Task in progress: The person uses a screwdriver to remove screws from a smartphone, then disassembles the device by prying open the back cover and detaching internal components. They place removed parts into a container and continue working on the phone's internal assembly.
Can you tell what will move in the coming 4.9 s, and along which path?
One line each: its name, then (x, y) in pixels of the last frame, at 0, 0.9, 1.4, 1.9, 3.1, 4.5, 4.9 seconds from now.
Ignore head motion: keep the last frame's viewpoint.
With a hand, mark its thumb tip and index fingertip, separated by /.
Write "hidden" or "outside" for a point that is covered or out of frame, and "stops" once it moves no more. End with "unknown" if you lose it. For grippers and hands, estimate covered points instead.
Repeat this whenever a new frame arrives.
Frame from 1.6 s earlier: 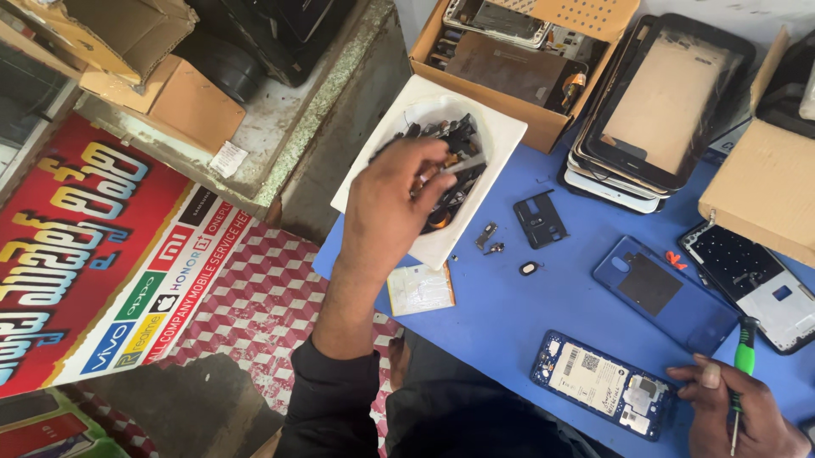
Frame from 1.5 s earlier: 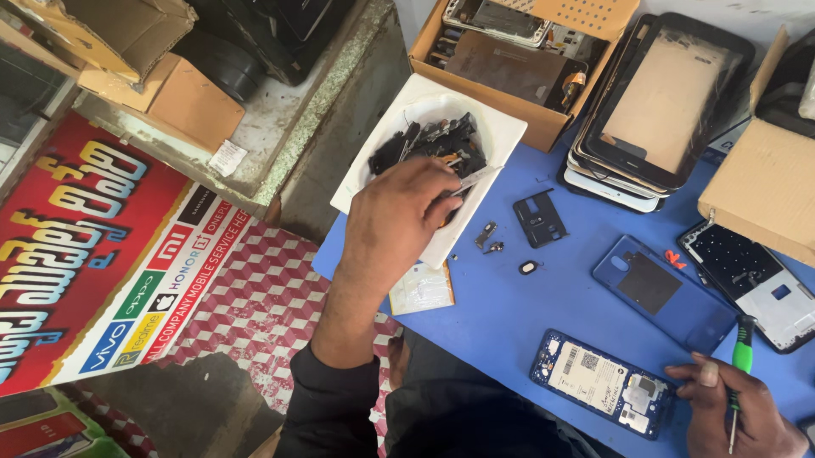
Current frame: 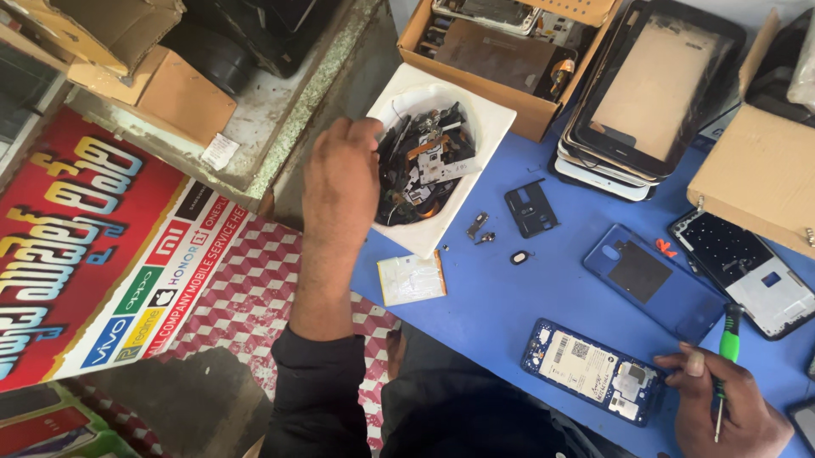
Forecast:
black phone speaker module: hidden (400, 127) (402, 134) (404, 142) (633, 434) (615, 404) (529, 365)
green-handled screwdriver: (727, 358) (726, 360) (726, 361) (726, 360) (814, 431) (804, 427) (803, 416)
left hand: (371, 151)/(376, 127) (401, 134)/(387, 130) (390, 124)/(385, 131) (389, 151)/(390, 146) (599, 418)/(631, 407) (601, 444)/(615, 373) (511, 399)/(536, 337)
right hand: (692, 355)/(690, 358) (686, 354)/(688, 358) (689, 356)/(688, 357) (690, 361)/(688, 361) (765, 419)/(774, 410) (756, 417)/(756, 407) (757, 407)/(758, 403)

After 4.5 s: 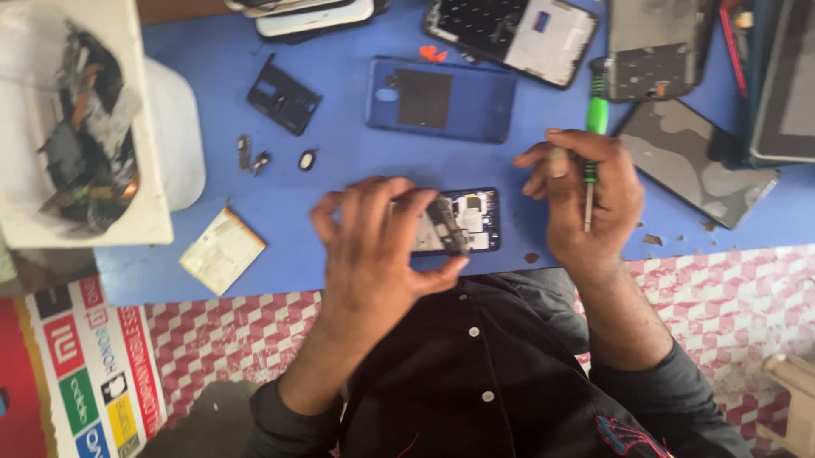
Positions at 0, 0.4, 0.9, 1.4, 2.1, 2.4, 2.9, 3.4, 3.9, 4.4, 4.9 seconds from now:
black phone speaker module: (447, 224) (361, 240) (363, 231) (359, 241) (366, 204) (364, 199) (359, 216) (367, 232) (369, 237) (366, 230) (373, 226)
green-handled screwdriver: (595, 135) (586, 126) (577, 126) (568, 120) (556, 125) (552, 127) (548, 126) (532, 131) (508, 143) (506, 142) (479, 171)
left hand: (459, 265)/(426, 196) (371, 279)/(344, 212) (371, 276)/(351, 202) (372, 274)/(348, 218) (360, 220)/(350, 186) (363, 219)/(349, 184) (362, 257)/(351, 170) (371, 273)/(357, 210) (373, 272)/(360, 209) (366, 261)/(360, 208) (369, 248)/(366, 199)
right hand: (556, 153)/(556, 144) (549, 144)/(555, 139) (542, 138)/(550, 134) (534, 137)/(541, 134) (525, 142)/(529, 142) (520, 143)/(522, 138) (515, 143)/(519, 137) (497, 151)/(503, 148) (480, 161)/(482, 159) (476, 160)/(476, 155) (445, 204)/(445, 182)

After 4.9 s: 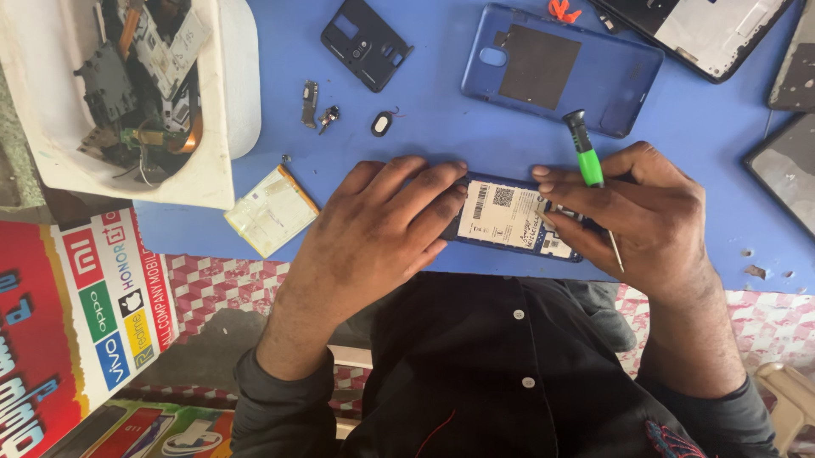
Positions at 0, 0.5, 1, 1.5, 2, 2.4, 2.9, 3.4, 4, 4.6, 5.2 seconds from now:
black phone speaker module: (452, 221) (454, 218) (455, 215) (452, 209) (458, 201) (457, 197) (456, 207) (455, 207) (459, 206) (465, 205) (402, 193)
green-handled screwdriver: (593, 182) (584, 185) (587, 183) (588, 184) (585, 186) (586, 184) (599, 182) (604, 179) (601, 177) (606, 175) (614, 171)
left hand: (442, 242)/(452, 192) (444, 236)/(453, 194) (443, 244)/(455, 197) (439, 247)/(454, 183) (444, 232)/(460, 189) (445, 230)/(463, 189) (432, 240)/(455, 201) (453, 232)/(454, 205) (456, 226)/(461, 197) (452, 257)/(470, 159) (415, 239)/(398, 155)
right hand: (539, 210)/(549, 188) (540, 199)/(540, 188) (542, 202)/(544, 190) (547, 208)/(546, 191) (544, 211)/(545, 191) (545, 209)/(546, 191) (549, 195)/(549, 181) (556, 192)/(561, 187) (555, 192)/(557, 183) (559, 187)/(562, 181) (565, 185)/(567, 170)

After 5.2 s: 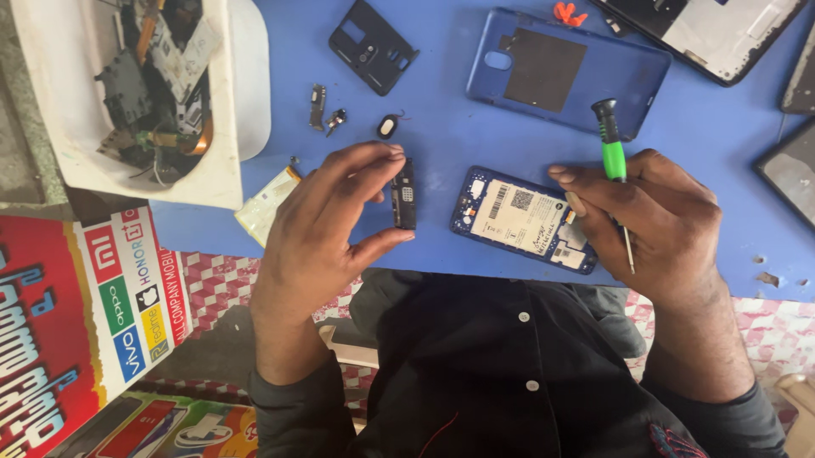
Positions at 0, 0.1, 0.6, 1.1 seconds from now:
black phone speaker module: (404, 195) (410, 196) (445, 198) (448, 196)
left hand: (416, 240)/(400, 158) (421, 242)/(404, 159) (446, 243)/(442, 156) (445, 241)/(445, 155)

